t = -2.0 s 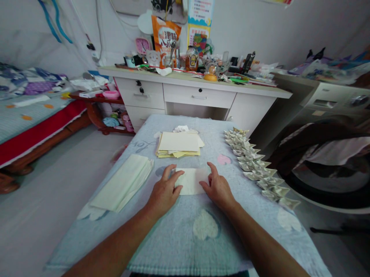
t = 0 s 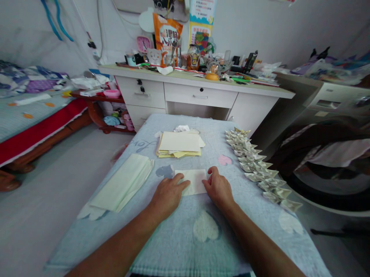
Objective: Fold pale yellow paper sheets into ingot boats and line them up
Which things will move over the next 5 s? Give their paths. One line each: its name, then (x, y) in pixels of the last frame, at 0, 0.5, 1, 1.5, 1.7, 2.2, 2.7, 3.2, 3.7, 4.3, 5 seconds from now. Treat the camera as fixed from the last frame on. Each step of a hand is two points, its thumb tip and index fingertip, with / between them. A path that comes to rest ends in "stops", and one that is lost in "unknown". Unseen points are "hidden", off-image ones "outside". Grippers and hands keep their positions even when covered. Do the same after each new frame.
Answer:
left hand: (179, 189)/(190, 183) (184, 188)/(192, 184) (184, 189)/(191, 183) (186, 192)/(192, 182) (185, 193)/(191, 182) (184, 193)/(191, 183) (183, 181)/(182, 172) (181, 181)/(185, 167) (186, 178)/(183, 179) stops
right hand: (206, 181)/(208, 174) (204, 183)/(199, 182) (196, 186)/(200, 182) (189, 190)/(200, 182) (195, 191)/(204, 179) (207, 184)/(210, 169) (200, 181)/(202, 168) (203, 178)/(206, 163) (208, 174)/(211, 179) (210, 174)/(213, 181) (208, 173)/(213, 181)

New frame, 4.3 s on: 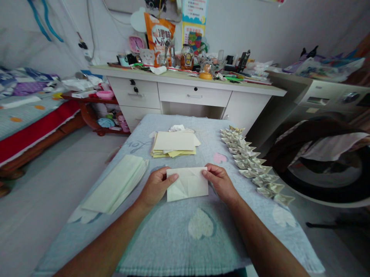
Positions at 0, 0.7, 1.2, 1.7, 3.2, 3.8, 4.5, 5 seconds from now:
pale yellow paper sheet: (187, 183) (187, 184) (187, 182) (191, 177) (192, 177) (187, 174) (184, 171) (184, 173)
left hand: (179, 176)/(177, 179) (178, 175)/(177, 177) (178, 175)/(176, 166) (192, 197)/(195, 196) (175, 191)/(175, 194) (178, 182)/(172, 177) (173, 174)/(171, 164) (173, 173)/(169, 162)
right hand: (203, 171)/(207, 178) (202, 171)/(207, 179) (200, 173)/(202, 179) (205, 171)/(206, 177) (204, 189)/(203, 165) (202, 176)/(199, 168) (196, 195)/(191, 167) (197, 187)/(185, 174)

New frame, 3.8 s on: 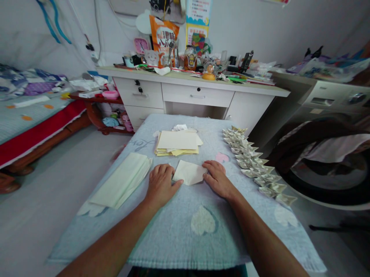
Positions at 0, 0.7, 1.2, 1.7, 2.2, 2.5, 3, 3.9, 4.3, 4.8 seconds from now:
left hand: (181, 180)/(175, 175) (176, 172)/(175, 162) (177, 170)/(173, 161) (180, 178)/(185, 171) (178, 187)/(184, 184) (183, 184)/(183, 185) (183, 184)/(182, 184) (183, 183)/(182, 183) (181, 183)/(183, 183) (181, 182)/(181, 165)
right hand: (204, 174)/(201, 166) (199, 192)/(194, 166) (199, 185)/(188, 172) (194, 195)/(189, 191) (195, 189)/(197, 191) (195, 186)/(197, 189) (197, 185)/(200, 188) (194, 186)/(186, 187) (195, 196)/(189, 193) (211, 204)/(206, 200)

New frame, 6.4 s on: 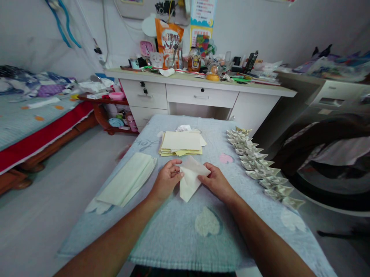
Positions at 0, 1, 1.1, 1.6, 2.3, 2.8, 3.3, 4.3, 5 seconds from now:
pale yellow paper sheet: (191, 176) (189, 187) (188, 187) (188, 188) (191, 189) (193, 188) (189, 188) (193, 184) (192, 183)
left hand: (186, 173)/(181, 162) (184, 180)/(188, 173) (184, 180)/(189, 173) (186, 180)/(192, 177) (186, 183)/(194, 180) (185, 184)/(193, 180) (183, 184)/(188, 181) (188, 196)/(194, 183) (187, 194)/(193, 186)
right hand: (198, 176)/(201, 174) (196, 186)/(191, 185) (195, 187)/(191, 186) (194, 189)/(192, 191) (201, 195)/(193, 189) (209, 195)/(205, 192) (195, 201)/(192, 187) (198, 194)/(194, 183) (196, 195)/(193, 184)

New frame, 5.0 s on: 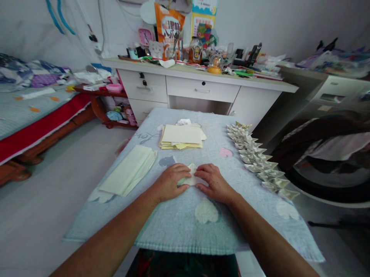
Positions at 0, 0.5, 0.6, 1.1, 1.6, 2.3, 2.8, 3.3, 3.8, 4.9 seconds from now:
left hand: (187, 186)/(193, 178) (188, 185)/(193, 178) (188, 185)/(193, 179) (189, 186)/(194, 178) (187, 180)/(191, 179) (189, 181)/(194, 180) (186, 178)/(188, 179) (186, 174)/(181, 176) (185, 174)/(180, 176) (179, 173)/(183, 175)
right hand: (196, 186)/(193, 176) (195, 187)/(193, 176) (195, 187)/(193, 176) (194, 185)/(193, 174) (197, 179)/(195, 178) (198, 180)/(194, 182) (198, 177)/(197, 178) (199, 175)/(201, 177) (200, 175)/(205, 177) (194, 185)/(187, 179)

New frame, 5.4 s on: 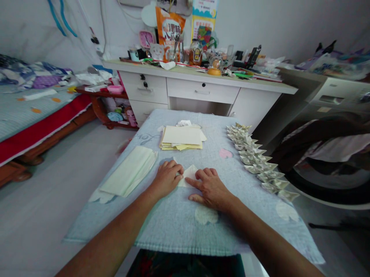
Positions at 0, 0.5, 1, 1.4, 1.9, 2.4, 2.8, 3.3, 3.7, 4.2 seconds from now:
pale yellow paper sheet: (189, 176) (192, 177) (193, 178) (190, 177) (190, 178) (192, 161) (197, 168) (203, 165) (192, 175) (195, 178)
left hand: (181, 176)/(183, 175) (176, 175)/(181, 176) (179, 175)/(181, 176) (182, 176)/(183, 170) (184, 178)/(185, 171) (189, 172)/(188, 173) (193, 184)/(192, 181) (191, 180)/(188, 158) (182, 179)/(191, 171) (186, 189)/(187, 187)
right hand: (188, 199)/(186, 180) (204, 202)/(202, 182) (211, 191)/(211, 187) (196, 179)/(201, 171) (199, 176)/(200, 173) (202, 167)/(201, 159) (200, 169)/(196, 166) (208, 168)/(206, 168) (199, 182)/(195, 179) (210, 185)/(201, 180)

